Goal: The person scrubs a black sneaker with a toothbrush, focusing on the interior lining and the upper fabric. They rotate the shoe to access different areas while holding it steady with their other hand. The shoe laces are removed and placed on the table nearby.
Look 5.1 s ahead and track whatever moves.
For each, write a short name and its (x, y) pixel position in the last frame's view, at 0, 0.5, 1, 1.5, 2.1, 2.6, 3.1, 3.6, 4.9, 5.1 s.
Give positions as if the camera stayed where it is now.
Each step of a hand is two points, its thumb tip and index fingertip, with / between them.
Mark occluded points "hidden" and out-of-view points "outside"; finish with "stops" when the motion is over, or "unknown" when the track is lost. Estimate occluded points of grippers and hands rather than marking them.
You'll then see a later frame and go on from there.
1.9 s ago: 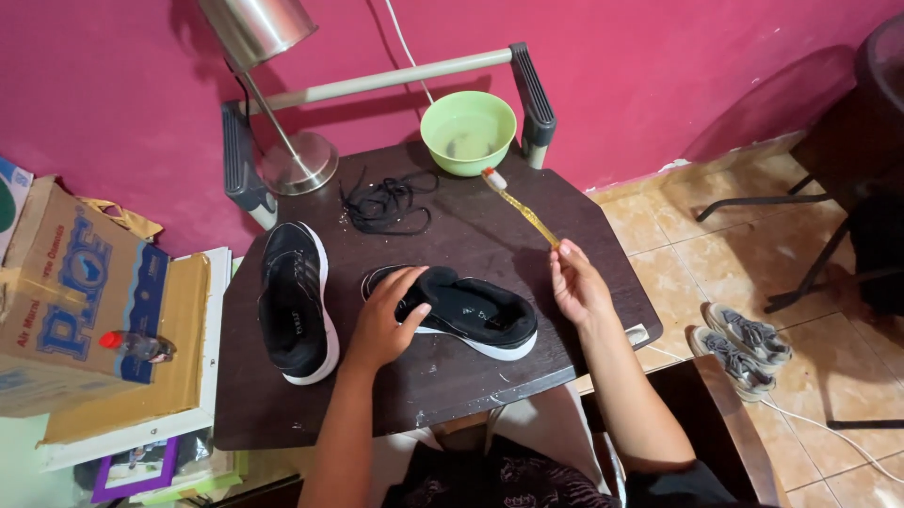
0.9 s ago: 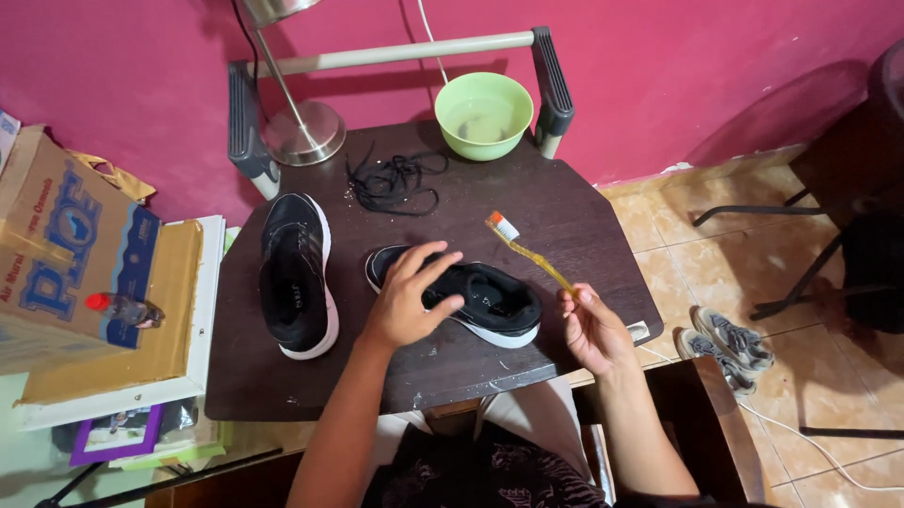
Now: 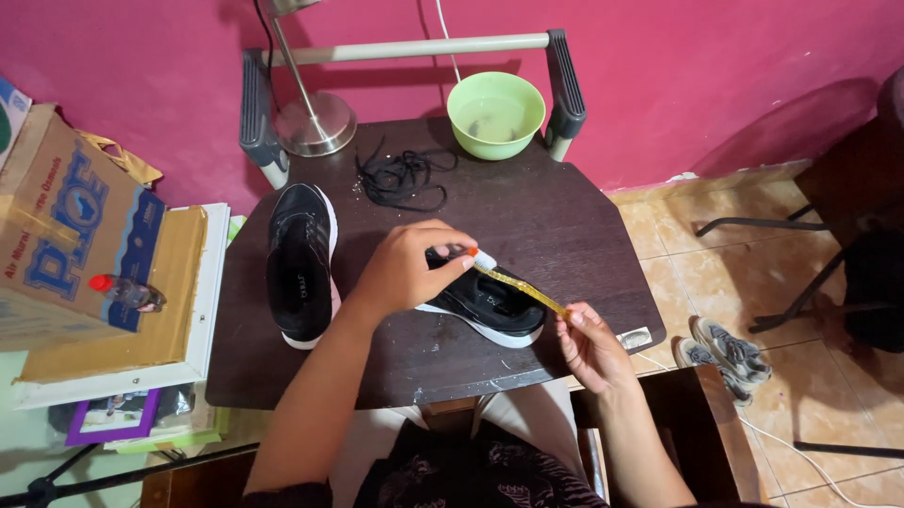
yellow toothbrush: (525, 288) (534, 277) (536, 277) (547, 280) (568, 299) (532, 306) (526, 287) (539, 283) (542, 265) (530, 231)
black sneaker with white sole: (460, 295) (460, 295) (460, 295) (460, 295) (460, 295) (461, 292) (458, 294) (474, 303) (483, 286) (472, 243)
left hand: (468, 259)/(475, 247) (462, 265)/(461, 267) (472, 264)/(478, 262) (439, 246)/(455, 243) (453, 283)/(443, 268) (471, 325)/(467, 277) (483, 331)/(472, 279) (513, 353)/(490, 294) (474, 323)/(457, 291) (461, 281)/(449, 246)
right hand: (576, 317)/(569, 308) (583, 289)/(581, 278) (581, 283)/(579, 273) (595, 290)/(590, 278) (612, 311)/(616, 295) (556, 310)/(565, 295) (549, 287)/(555, 277) (560, 275)/(564, 264) (559, 260)/(562, 251) (547, 225)/(550, 219)

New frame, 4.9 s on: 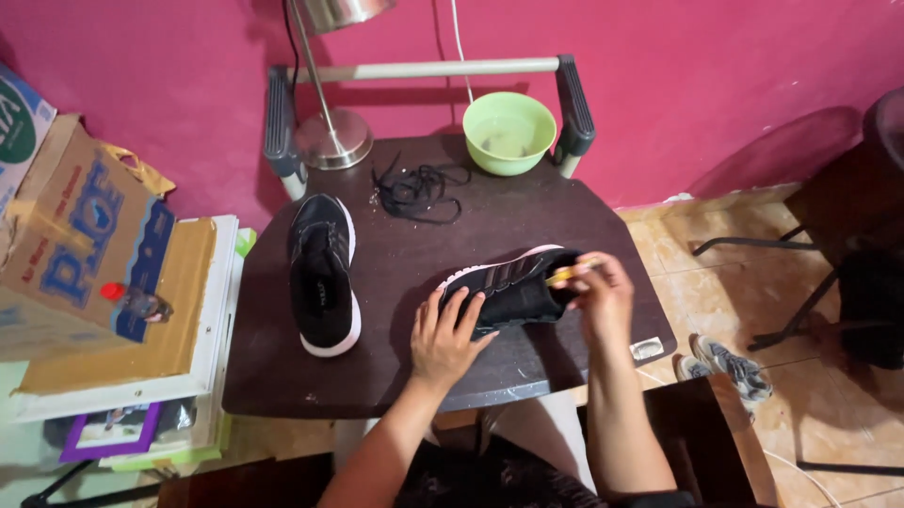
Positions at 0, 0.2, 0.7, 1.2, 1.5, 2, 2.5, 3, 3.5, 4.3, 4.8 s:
yellow toothbrush: (562, 274) (550, 241) (534, 225) (548, 220) (530, 231) (535, 227) (549, 224) (548, 222) (542, 229) (545, 224) (558, 223)
black sneaker with white sole: (507, 292) (496, 250) (490, 222) (491, 223) (492, 227) (492, 228) (495, 228) (495, 229) (497, 230) (490, 226) (483, 226)
left hand: (498, 327)/(482, 295) (485, 286)/(474, 252) (475, 253)/(462, 223) (477, 257)/(466, 226) (477, 256)/(467, 227) (477, 258)/(466, 228) (478, 257)/(469, 229) (478, 257)/(470, 229) (481, 259)/(470, 229) (477, 257)/(465, 227) (466, 262)/(456, 228)
right hand: (579, 269)/(582, 261) (567, 235)/(569, 229) (547, 222)/(549, 215) (567, 214)/(570, 208) (540, 224)/(537, 223) (555, 221)/(551, 219) (571, 215)/(568, 210) (565, 214)/(564, 208) (562, 222)/(559, 222) (567, 217)/(565, 213) (600, 212)/(590, 204)

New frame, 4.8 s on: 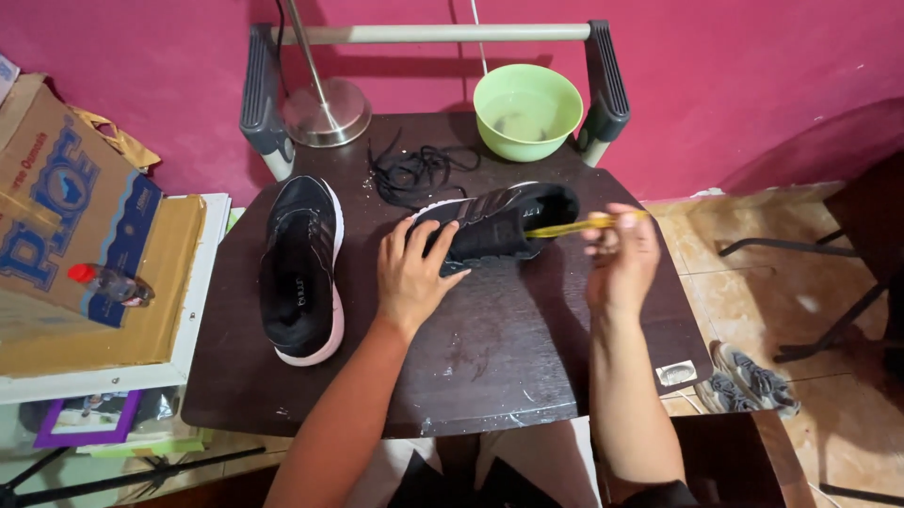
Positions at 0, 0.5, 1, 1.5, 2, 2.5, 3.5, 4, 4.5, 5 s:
yellow toothbrush: (576, 226) (577, 230) (550, 227) (540, 228) (545, 225) (564, 227) (584, 229) (610, 234) (600, 235) (585, 231)
left hand: (465, 267)/(453, 226) (460, 271)/(453, 228) (454, 270)/(447, 229) (460, 266)/(468, 223) (467, 270)/(496, 249) (471, 274)/(497, 253) (471, 277)/(498, 257) (478, 282)/(503, 267) (483, 280)/(502, 265) (480, 279)/(501, 272)
right hand: (628, 216)/(615, 205) (639, 223)/(623, 208) (590, 219)/(579, 210) (565, 222)/(561, 219) (568, 214)/(564, 214) (604, 218)/(594, 204) (623, 216)/(627, 189) (674, 226)/(681, 194) (666, 224)/(667, 192) (635, 213)/(639, 213)

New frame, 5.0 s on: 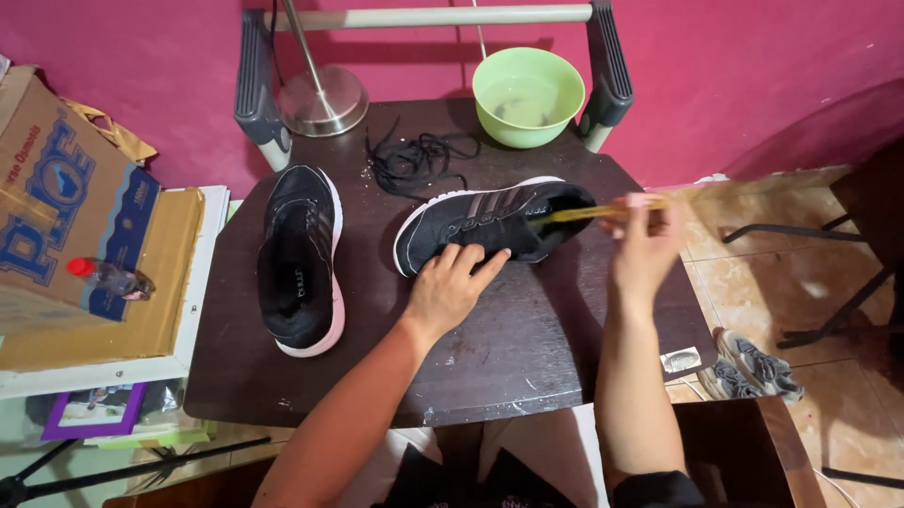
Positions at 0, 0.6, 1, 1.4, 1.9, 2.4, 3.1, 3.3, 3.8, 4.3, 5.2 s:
yellow toothbrush: (585, 213) (560, 218) (563, 217) (568, 226) (574, 212) (573, 217) (548, 223) (565, 218) (602, 208) (609, 213) (613, 220)
left hand: (479, 266)/(500, 258) (495, 267)/(498, 249) (490, 261)/(493, 247) (494, 282)/(488, 219) (489, 272)/(483, 217) (487, 270)/(478, 214) (493, 267)/(480, 217) (494, 268)/(482, 221) (492, 266)/(477, 219) (493, 268)/(479, 221) (489, 265)/(474, 215)
right hand: (636, 194)/(639, 193) (583, 203)/(584, 209) (600, 201)/(596, 203) (601, 202)/(596, 204) (617, 197)/(615, 201) (622, 198)/(616, 207) (570, 211)/(569, 216) (591, 205)/(589, 207) (668, 195)/(666, 202) (675, 202)/(681, 208) (651, 221)/(673, 238)

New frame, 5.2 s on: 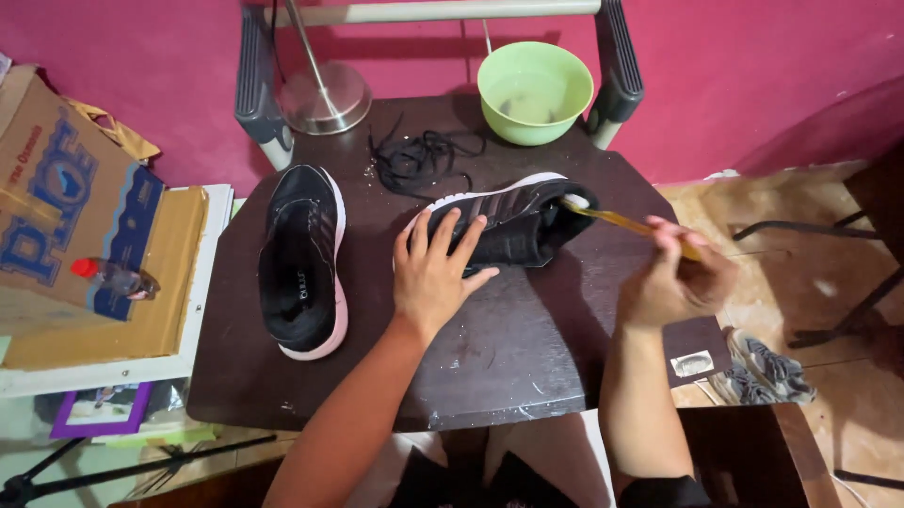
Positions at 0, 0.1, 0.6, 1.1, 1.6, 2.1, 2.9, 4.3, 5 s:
yellow toothbrush: (627, 223) (641, 226) (639, 227) (626, 228) (588, 226) (588, 222) (620, 259) (607, 245) (564, 242)
left hand: (498, 268)/(482, 218) (500, 267)/(483, 220) (498, 267)/(484, 219) (496, 269)/(483, 219) (495, 270)/(480, 218) (491, 269)/(477, 216) (491, 273)/(481, 219) (483, 255)/(459, 204) (482, 263)/(446, 218)
right hand: (668, 224)/(691, 241) (693, 226)/(718, 255) (681, 217)/(708, 242) (646, 213)/(675, 235) (601, 222)/(625, 223) (601, 231)/(607, 230) (642, 282)/(648, 283) (612, 303)/(619, 281) (584, 308)/(577, 275)

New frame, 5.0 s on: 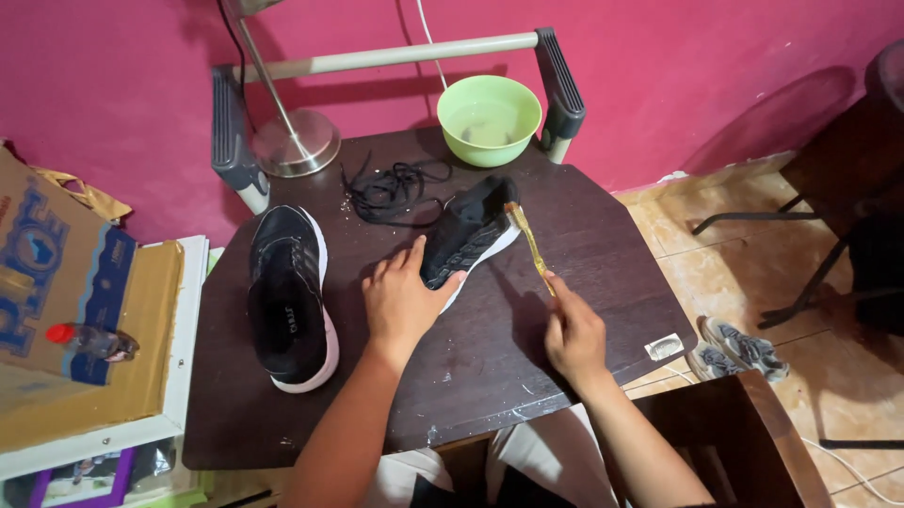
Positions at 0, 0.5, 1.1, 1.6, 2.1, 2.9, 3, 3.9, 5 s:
yellow toothbrush: (533, 250) (527, 254) (484, 281) (505, 268) (497, 281) (484, 313) (510, 286) (492, 324) (496, 323)
black sneaker with white sole: (460, 238) (458, 241) (445, 248) (447, 255) (451, 257) (452, 257) (452, 256) (464, 276) (468, 282)
left hand: (460, 277)/(421, 239) (448, 266)/(415, 241) (421, 253)/(398, 240) (425, 259)/(404, 244) (423, 259)/(401, 244) (420, 262)/(403, 248) (419, 261)/(403, 251) (426, 271)/(427, 253) (436, 279)/(432, 259)
right hand: (558, 309)/(548, 279) (550, 303)/(542, 275) (525, 324)/(509, 305) (536, 311)/(523, 299) (533, 319)/(521, 303) (520, 340)/(508, 325) (546, 325)/(535, 303) (530, 363)/(521, 336) (540, 365)/(522, 341)

